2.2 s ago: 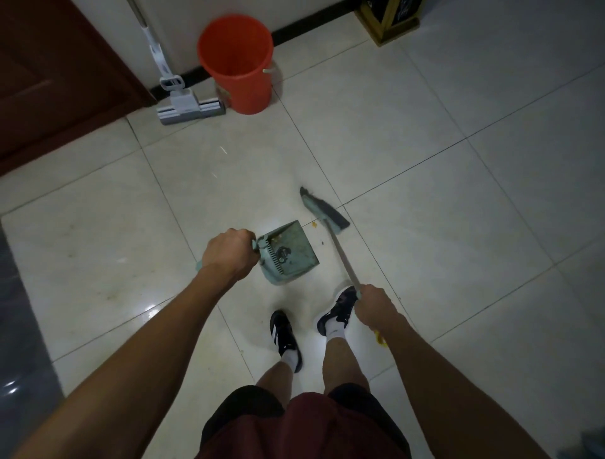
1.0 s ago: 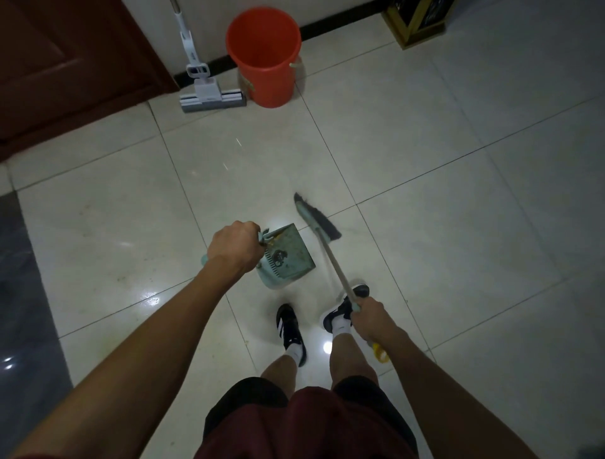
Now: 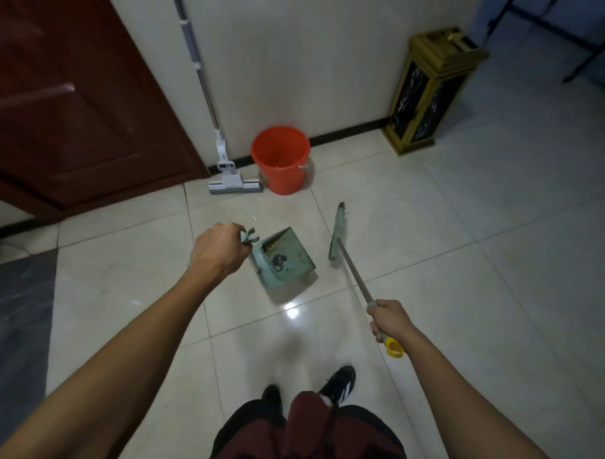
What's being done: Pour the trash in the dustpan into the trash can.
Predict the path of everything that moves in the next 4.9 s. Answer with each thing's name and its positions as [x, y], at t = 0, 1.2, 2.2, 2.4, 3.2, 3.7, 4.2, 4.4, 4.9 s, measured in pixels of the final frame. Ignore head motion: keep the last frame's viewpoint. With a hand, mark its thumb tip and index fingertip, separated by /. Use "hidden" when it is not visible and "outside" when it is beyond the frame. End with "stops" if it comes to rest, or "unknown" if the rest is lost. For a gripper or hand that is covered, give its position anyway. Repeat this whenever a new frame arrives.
green long-handled dustpan: [282, 258] [238, 76] [294, 61] [295, 51] [290, 79] [319, 69] [371, 82] [384, 82] [381, 88]
green broom with yellow handle tip: [354, 271] [318, 143] [346, 120] [349, 119] [351, 134] [370, 139] [405, 129] [415, 121] [419, 103]
left hand: [251, 245]/[247, 241] [214, 83]/[213, 78] [289, 84]/[290, 89] [299, 86]/[297, 90] [307, 107]/[304, 108] [323, 92]/[314, 91] [355, 85]/[353, 87] [372, 84]/[368, 88] [366, 89]/[362, 90]
right hand: [372, 313]/[368, 317] [328, 172]/[327, 174] [360, 139]/[359, 144] [362, 139]/[362, 143] [366, 156]/[365, 161] [387, 166]/[385, 168] [419, 153]/[418, 154] [428, 143]/[425, 147] [431, 122]/[433, 122]

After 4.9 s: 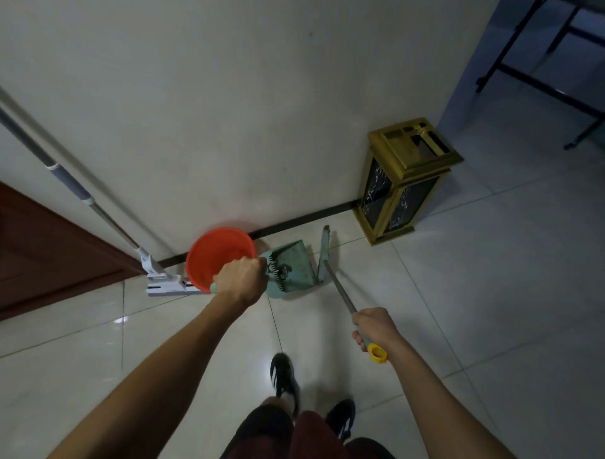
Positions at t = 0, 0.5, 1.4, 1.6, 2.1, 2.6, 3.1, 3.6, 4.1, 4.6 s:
green long-handled dustpan: [286, 269] [270, 200] [285, 214] [288, 216] [288, 216] [285, 214] [280, 206] [281, 216] [270, 208] [260, 193]
green broom with yellow handle tip: [341, 291] [319, 230] [312, 231] [310, 238] [304, 241] [300, 235] [293, 237] [274, 228] [262, 210] [252, 182]
left hand: [263, 275]/[260, 273] [259, 216]/[258, 219] [295, 266]/[294, 253] [304, 275]/[303, 260] [306, 277]/[303, 257] [303, 278]/[313, 254] [297, 251]/[299, 238] [272, 233]/[274, 229] [262, 213]/[259, 207] [255, 185]/[251, 178]
right hand: [358, 322]/[357, 328] [331, 248]/[328, 253] [319, 242]/[319, 248] [317, 250]/[317, 256] [309, 259]/[309, 263] [308, 249]/[307, 256] [331, 251]/[331, 254] [323, 226]/[321, 224] [305, 210]/[304, 207] [287, 196]/[289, 193]

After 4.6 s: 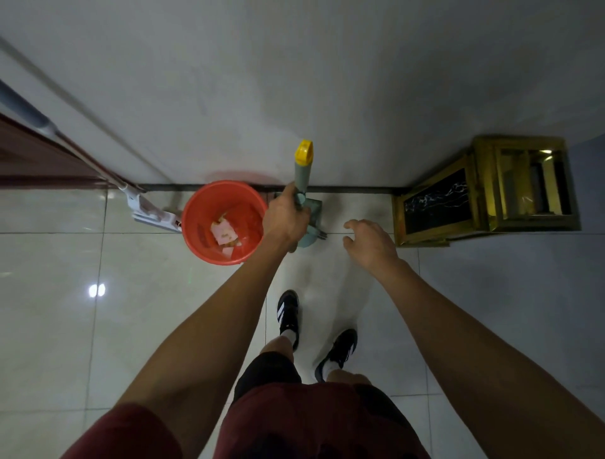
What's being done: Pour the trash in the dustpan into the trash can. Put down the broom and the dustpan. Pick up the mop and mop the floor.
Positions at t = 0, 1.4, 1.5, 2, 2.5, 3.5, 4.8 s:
green long-handled dustpan: [309, 220] [295, 236] stops
green broom with yellow handle tip: [302, 189] [304, 207] stops
white sponge mop with metal pole: [24, 109] [24, 109] [24, 109] [24, 109] [24, 109] outside [123, 397]
left hand: [306, 205]/[303, 189] [12, 428]/[10, 408] outside outside outside outside [111, 432]/[118, 419]
right hand: [346, 235]/[347, 225] [88, 362]/[85, 342] [63, 361]/[58, 337] [23, 235]/[34, 227] outside/[2, 93] outside outside

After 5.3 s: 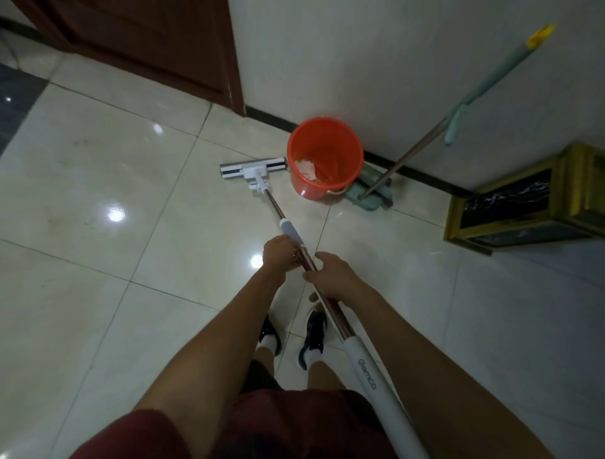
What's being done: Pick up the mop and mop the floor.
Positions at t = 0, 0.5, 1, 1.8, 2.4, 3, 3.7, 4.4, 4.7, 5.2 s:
white sponge mop with metal pole: [293, 236] [293, 245] [286, 259] [137, 366] [3, 432] outside outside outside outside outside
left hand: [296, 248]/[292, 242] [304, 245]/[300, 248] [298, 262]/[294, 265] [156, 354]/[156, 359] [24, 415]/[23, 418] outside outside outside outside outside
right hand: [306, 274]/[310, 260] [308, 288]/[308, 290] [310, 307]/[312, 306] [178, 400]/[177, 390] [20, 450]/[25, 442] outside outside outside outside outside

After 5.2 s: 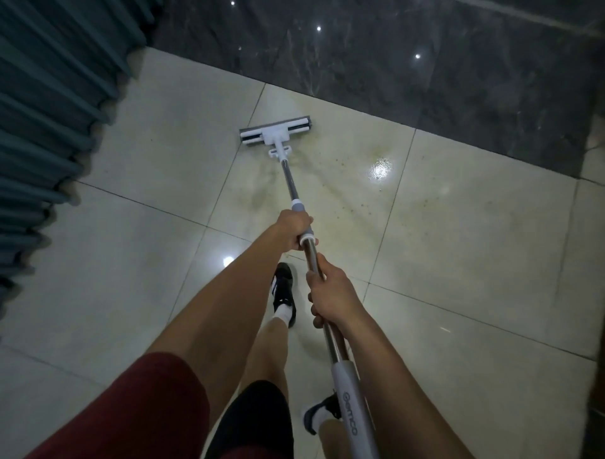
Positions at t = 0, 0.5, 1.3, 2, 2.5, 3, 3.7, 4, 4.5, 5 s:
white sponge mop with metal pole: [302, 218] [323, 329] outside outside outside [234, 368] [215, 212] [222, 187] [207, 276] [189, 431]
left hand: [310, 222]/[311, 225] [330, 324]/[330, 328] [298, 449]/[297, 446] outside outside [252, 359]/[251, 363] [230, 214]/[229, 216] [236, 191]/[235, 196] [226, 272]/[226, 275] [214, 418]/[215, 411]
right hand: [313, 269]/[306, 251] [335, 412]/[328, 378] outside outside outside outside/[236, 416] [214, 262]/[221, 233] [226, 234]/[230, 205] [203, 345]/[210, 303] outside

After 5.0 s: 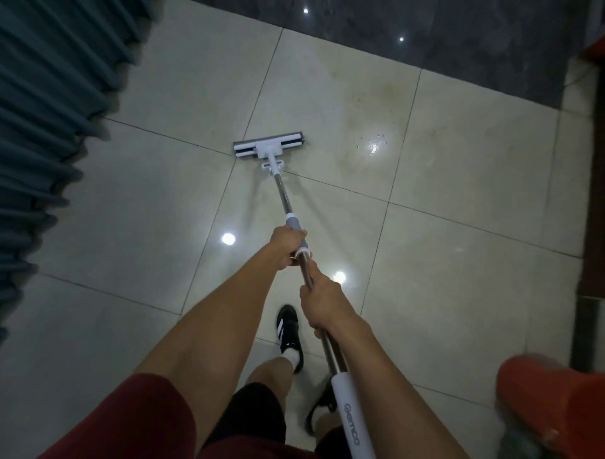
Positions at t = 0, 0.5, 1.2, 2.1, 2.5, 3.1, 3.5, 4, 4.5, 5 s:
white sponge mop with metal pole: [295, 228] [333, 368] [384, 425] [375, 231] [386, 161] [406, 52] outside outside [385, 46] [376, 141]
left hand: [307, 234]/[303, 237] [341, 361]/[334, 358] [384, 417]/[377, 409] [374, 245]/[375, 241] [382, 180]/[386, 172] [401, 78]/[405, 72] [381, 9]/[384, 5] outside [381, 71]/[382, 71] [371, 165]/[373, 162]
right hand: [305, 284]/[310, 251] outside/[351, 414] outside [378, 279]/[379, 262] [391, 194]/[391, 180] [415, 72]/[413, 64] outside outside [386, 67]/[384, 66] [370, 176]/[372, 168]

